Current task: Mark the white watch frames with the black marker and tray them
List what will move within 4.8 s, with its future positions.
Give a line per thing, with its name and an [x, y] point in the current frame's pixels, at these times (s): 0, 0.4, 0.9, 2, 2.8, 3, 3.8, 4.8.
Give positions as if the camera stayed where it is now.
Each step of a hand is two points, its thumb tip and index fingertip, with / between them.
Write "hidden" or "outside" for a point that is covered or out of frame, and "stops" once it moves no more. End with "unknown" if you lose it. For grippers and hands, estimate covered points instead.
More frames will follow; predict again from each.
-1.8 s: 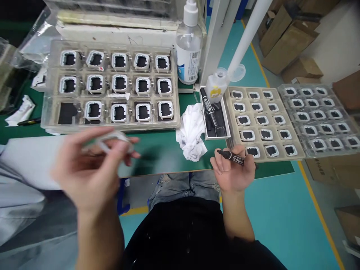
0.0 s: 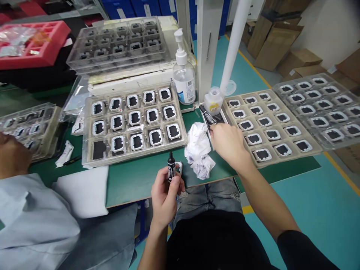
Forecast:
black marker: [171, 170] [176, 170] [175, 171] [177, 173] [178, 173] [177, 173] [178, 174] [180, 173]
metal tweezers: hidden hidden hidden hidden hidden hidden [211, 122] [221, 153]
left hand: [177, 175]/[178, 170] [180, 175]/[180, 169] [180, 176]/[180, 169] [182, 177]/[181, 169] [182, 178]/[181, 170] [182, 178]/[181, 169] [183, 178]/[182, 170] [182, 180]/[184, 165]
right hand: [214, 131]/[212, 136] [213, 128]/[209, 130] [210, 130]/[210, 130] [215, 130]/[215, 135] [214, 131]/[213, 133] [215, 129]/[216, 134] [216, 133]/[215, 134] [217, 160]/[227, 156]

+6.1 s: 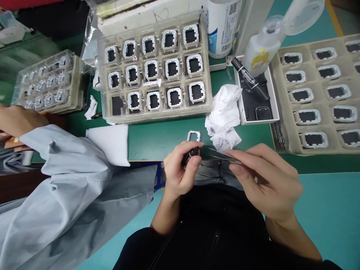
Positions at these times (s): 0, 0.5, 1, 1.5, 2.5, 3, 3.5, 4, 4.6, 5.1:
black marker: [191, 155] [193, 159] [193, 159] [194, 160] [197, 161] [198, 164] [199, 160] [196, 160] [199, 161] [200, 160]
metal tweezers: [220, 155] [219, 159] [220, 160] [220, 161] [220, 161] [221, 165] [222, 162] stops
left hand: [198, 159]/[200, 146] [204, 161]/[204, 147] [205, 163]/[204, 148] [206, 163]/[205, 149] [201, 166]/[211, 148] [202, 172]/[214, 152] [199, 164]/[212, 148] [201, 164]/[207, 149] [204, 165]/[209, 152] [206, 162]/[206, 153]
right hand: [229, 162]/[227, 152] [227, 164]/[223, 158] [226, 165]/[221, 158] [227, 166]/[221, 160] [228, 165]/[224, 161] [231, 165]/[227, 168] [232, 165]/[229, 165] stops

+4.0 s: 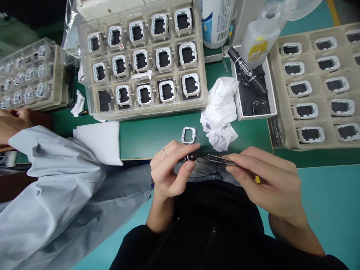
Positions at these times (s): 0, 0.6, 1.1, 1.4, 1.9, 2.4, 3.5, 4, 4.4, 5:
black marker: [190, 157] [193, 159] [194, 157] [194, 158] [196, 159] [197, 158] [200, 159] [200, 159] [200, 160] [203, 161]
metal tweezers: [217, 159] [218, 160] [219, 159] [219, 160] [220, 162] [223, 162] [223, 163] [222, 165] [221, 165] [224, 164]
left hand: [196, 162]/[202, 146] [199, 163]/[204, 149] [201, 159]/[201, 150] [202, 158]/[200, 150] [205, 157]/[200, 152] [201, 160]/[203, 148] [205, 156]/[206, 151] [202, 152]/[204, 155] [202, 150]/[203, 157] [207, 157]/[208, 156]
right hand: [227, 164]/[224, 161] [229, 163]/[224, 164] [229, 162]/[225, 162] [230, 163]/[225, 162] [232, 164]/[224, 165] [231, 166]/[225, 162] [233, 165]/[230, 166] stops

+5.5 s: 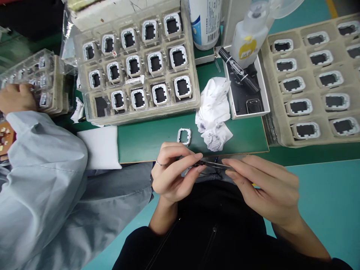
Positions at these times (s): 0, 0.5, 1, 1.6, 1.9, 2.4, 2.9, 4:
black marker: [196, 163] [198, 163] [200, 164] [200, 161] [203, 163] [203, 162] [189, 154] hidden
metal tweezers: [218, 165] [219, 166] [220, 165] [221, 163] [223, 164] [224, 163] [253, 88] [245, 95]
left hand: [203, 161]/[202, 156] [204, 162]/[203, 158] [202, 167]/[208, 155] [203, 165]/[210, 152] [203, 168]/[214, 153] [202, 166]/[215, 153] [196, 157]/[199, 143] [229, 164]/[236, 142]
right hand: [229, 166]/[224, 164] [232, 165]/[226, 167] [231, 166]/[226, 165] [231, 165]/[228, 163] [231, 166]/[228, 162] [232, 167]/[229, 163] [264, 102]/[256, 95] unknown

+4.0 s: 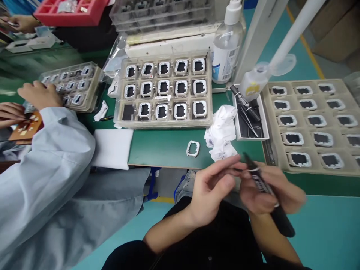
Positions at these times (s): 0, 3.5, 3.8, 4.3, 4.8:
black marker: hidden [231, 170] [230, 171] [229, 170] [223, 171]
left hand: [236, 175]/[241, 159] [200, 152]/[199, 141] stops

